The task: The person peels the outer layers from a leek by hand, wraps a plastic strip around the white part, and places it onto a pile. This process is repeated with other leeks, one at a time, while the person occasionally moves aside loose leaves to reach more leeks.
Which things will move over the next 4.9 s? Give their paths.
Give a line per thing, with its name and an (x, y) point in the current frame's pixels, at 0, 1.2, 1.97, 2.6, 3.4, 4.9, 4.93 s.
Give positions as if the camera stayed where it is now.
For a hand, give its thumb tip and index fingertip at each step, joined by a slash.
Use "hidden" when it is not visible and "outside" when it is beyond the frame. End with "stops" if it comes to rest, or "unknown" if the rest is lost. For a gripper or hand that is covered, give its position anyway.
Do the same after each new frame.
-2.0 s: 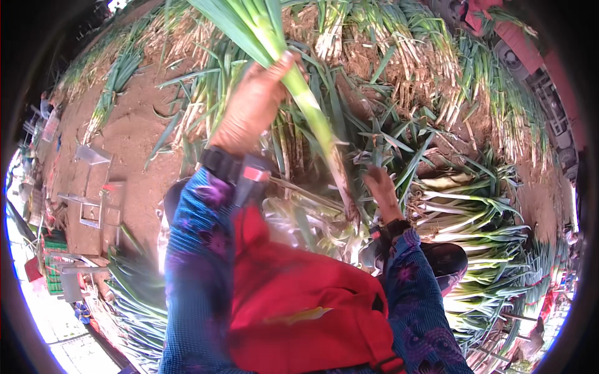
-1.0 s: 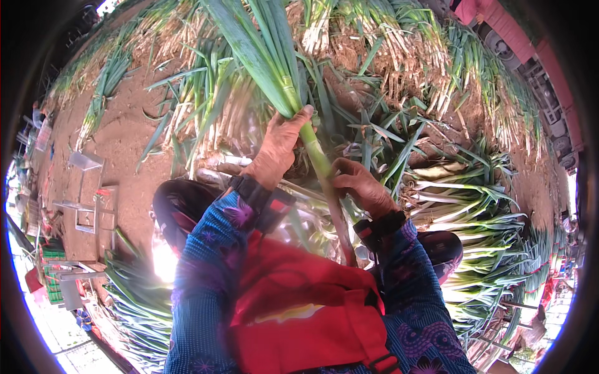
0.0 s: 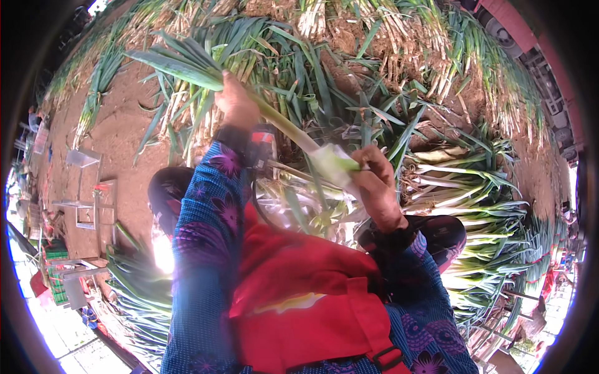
long leek with green leaves: (262, 108) (242, 110) (204, 97) (339, 60) (395, 63) (384, 40) (382, 40)
left hand: (227, 71)/(234, 78) (183, 91)/(197, 89) (156, 73)/(169, 76) (346, 36)/(345, 43) (393, 63)/(399, 64) (388, 72)/(391, 75) (384, 67)/(388, 70)
right hand: (360, 175)/(361, 167) (354, 162)/(333, 159) (374, 150)/(377, 132) (349, 151)/(344, 134) (386, 134)/(381, 127) (376, 132)/(365, 133) (372, 134)/(363, 135)

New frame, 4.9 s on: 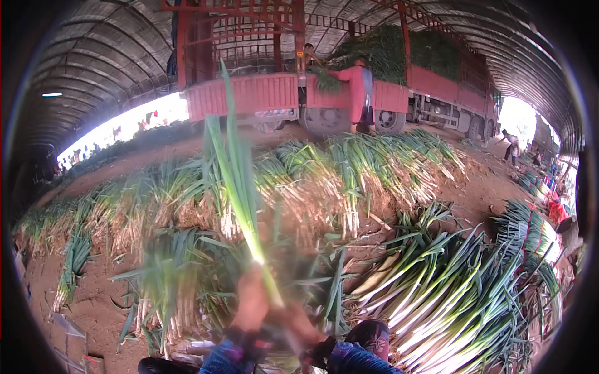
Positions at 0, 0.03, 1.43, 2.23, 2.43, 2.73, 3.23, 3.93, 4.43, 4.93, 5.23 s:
long leek with green leaves: (253, 243) (252, 244) (262, 234) (245, 216) (239, 238) (239, 231) (248, 236) (249, 250) (249, 252) (264, 255) (256, 247)
left hand: (260, 267)/(268, 265) (256, 265)/(265, 263) (268, 265)/(280, 269) (269, 268)/(254, 252) (263, 277)/(252, 271) (259, 273)/(251, 269) (265, 269)/(259, 267) (261, 271)/(254, 267) (265, 275)/(261, 276) (285, 292)/(282, 276) (253, 263)/(245, 255)
right hand: (276, 308)/(272, 310) (274, 310)/(272, 312) (285, 313)/(277, 323) (286, 299)/(287, 294) (280, 309)/(284, 304) (280, 308)/(287, 307) (281, 303)/(290, 301) (282, 305)/(291, 303) (285, 305)/(296, 302) (285, 307)/(293, 305) (284, 308)/(289, 308)

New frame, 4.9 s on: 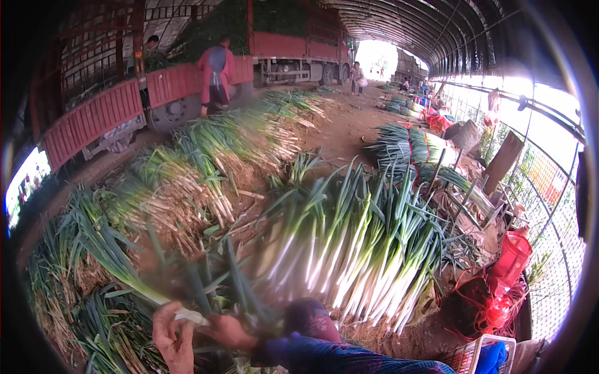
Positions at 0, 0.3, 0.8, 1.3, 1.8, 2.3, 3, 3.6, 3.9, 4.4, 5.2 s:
long leek with green leaves: (146, 292) (136, 287) (130, 292) (131, 279) (129, 273) (133, 273) (136, 268) (121, 292) (114, 298) (134, 317) (123, 343)
left hand: (182, 321)/(169, 308) (141, 307)/(134, 301) (158, 300)/(163, 298) (168, 313)/(164, 309) (166, 312)/(161, 311) (173, 313)/(169, 315) (185, 343)/(184, 344) (146, 326)/(151, 312) (136, 316)/(144, 305) (172, 334)/(162, 326) (160, 363)/(160, 350)
right hand: (199, 329)/(207, 322) (198, 333)/(204, 328) (200, 337)/(204, 334) (200, 331)/(203, 330) (198, 330)/(199, 335) (200, 328)/(203, 337) (203, 318)/(206, 336) (199, 331)/(201, 342) (202, 335)/(205, 343) (206, 348)/(203, 342) (199, 371)/(191, 359)

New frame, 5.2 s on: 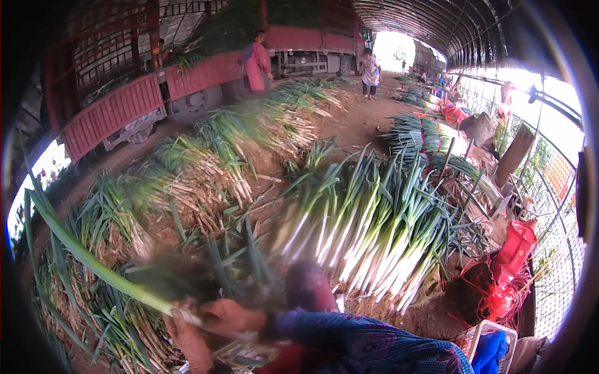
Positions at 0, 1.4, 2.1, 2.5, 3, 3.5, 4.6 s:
long leek with green leaves: (142, 295) (156, 308) (159, 316) (131, 302) (118, 320) (127, 306) (131, 311)
left hand: (174, 312)/(175, 303) (177, 319)/(171, 311) (177, 324)/(167, 315) (143, 305)/(141, 296) (124, 316)/(124, 311) (140, 305)/(128, 302) (161, 321)/(146, 306)
right hand: (209, 325)/(203, 315) (207, 332)/(199, 319) (204, 327)/(200, 319) (198, 291)/(198, 291) (260, 235)/(256, 239) (212, 316)/(204, 309) (211, 338)/(206, 330)

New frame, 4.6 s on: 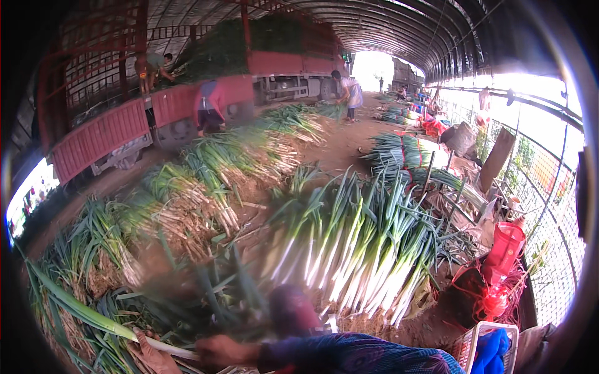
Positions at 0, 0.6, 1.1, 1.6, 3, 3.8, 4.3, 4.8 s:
long leek with green leaves: (126, 334) (131, 338) (113, 341) (104, 345) (111, 351) outside outside (115, 364)
left hand: (157, 343)/(142, 329) (146, 333)/(136, 328) (97, 333)/(102, 337) (91, 337)/(95, 340) (79, 346)/(82, 330) unknown
right hand: (206, 360)/(202, 352) outside/(214, 373) (246, 272)/(243, 275) (241, 284)/(236, 282) (232, 353)/(226, 358) (235, 281)/(230, 286) (220, 359)/(217, 357) (227, 358)/(225, 354)

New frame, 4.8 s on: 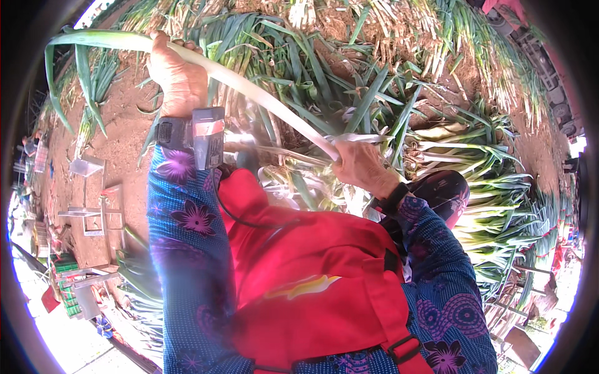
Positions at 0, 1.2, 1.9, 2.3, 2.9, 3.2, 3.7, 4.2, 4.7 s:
long leek with green leaves: (206, 65) (393, 37) (535, 256) hidden hidden hidden hidden hidden hidden
leek with muddy stalk: hidden hidden hidden hidden (275, 89) (275, 89) (275, 79) (316, 82) (328, 72)
left hand: (158, 31)/(167, 41) (397, 67)/(403, 74) (328, 97)/(329, 92) (260, 63)/(263, 60) (214, 54)/(218, 54) (211, 57)/(215, 59) (219, 57)/(220, 61) (218, 58)/(222, 59) (320, 91)/(324, 99)
right hand: (339, 160)/(342, 155) (389, 167)/(377, 161) (491, 221)/(487, 218) (472, 122)/(464, 119) (305, 125)/(301, 128) (293, 135)/(294, 135) (298, 130)/(291, 126) (352, 130)/(351, 138) (406, 126)/(404, 138)

